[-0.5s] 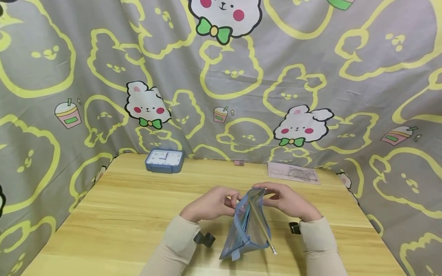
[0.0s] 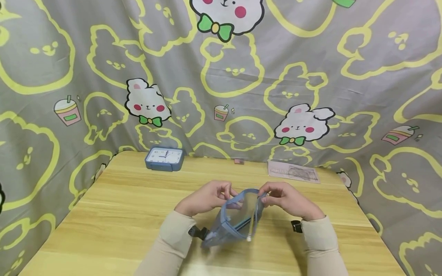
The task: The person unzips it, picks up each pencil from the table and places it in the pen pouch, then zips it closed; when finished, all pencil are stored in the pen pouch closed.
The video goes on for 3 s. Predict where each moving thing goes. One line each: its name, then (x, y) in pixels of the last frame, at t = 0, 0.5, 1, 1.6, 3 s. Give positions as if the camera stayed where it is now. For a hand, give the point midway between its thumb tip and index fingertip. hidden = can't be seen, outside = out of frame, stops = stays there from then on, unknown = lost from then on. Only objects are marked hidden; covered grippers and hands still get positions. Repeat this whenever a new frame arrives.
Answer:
blue mesh pen pouch: (233, 219) (241, 202) (243, 199) stops
left hand: (231, 204) (222, 192) (215, 192) (215, 188) (259, 191)
right hand: (261, 200) (274, 198) (276, 195) (275, 193) (267, 199)

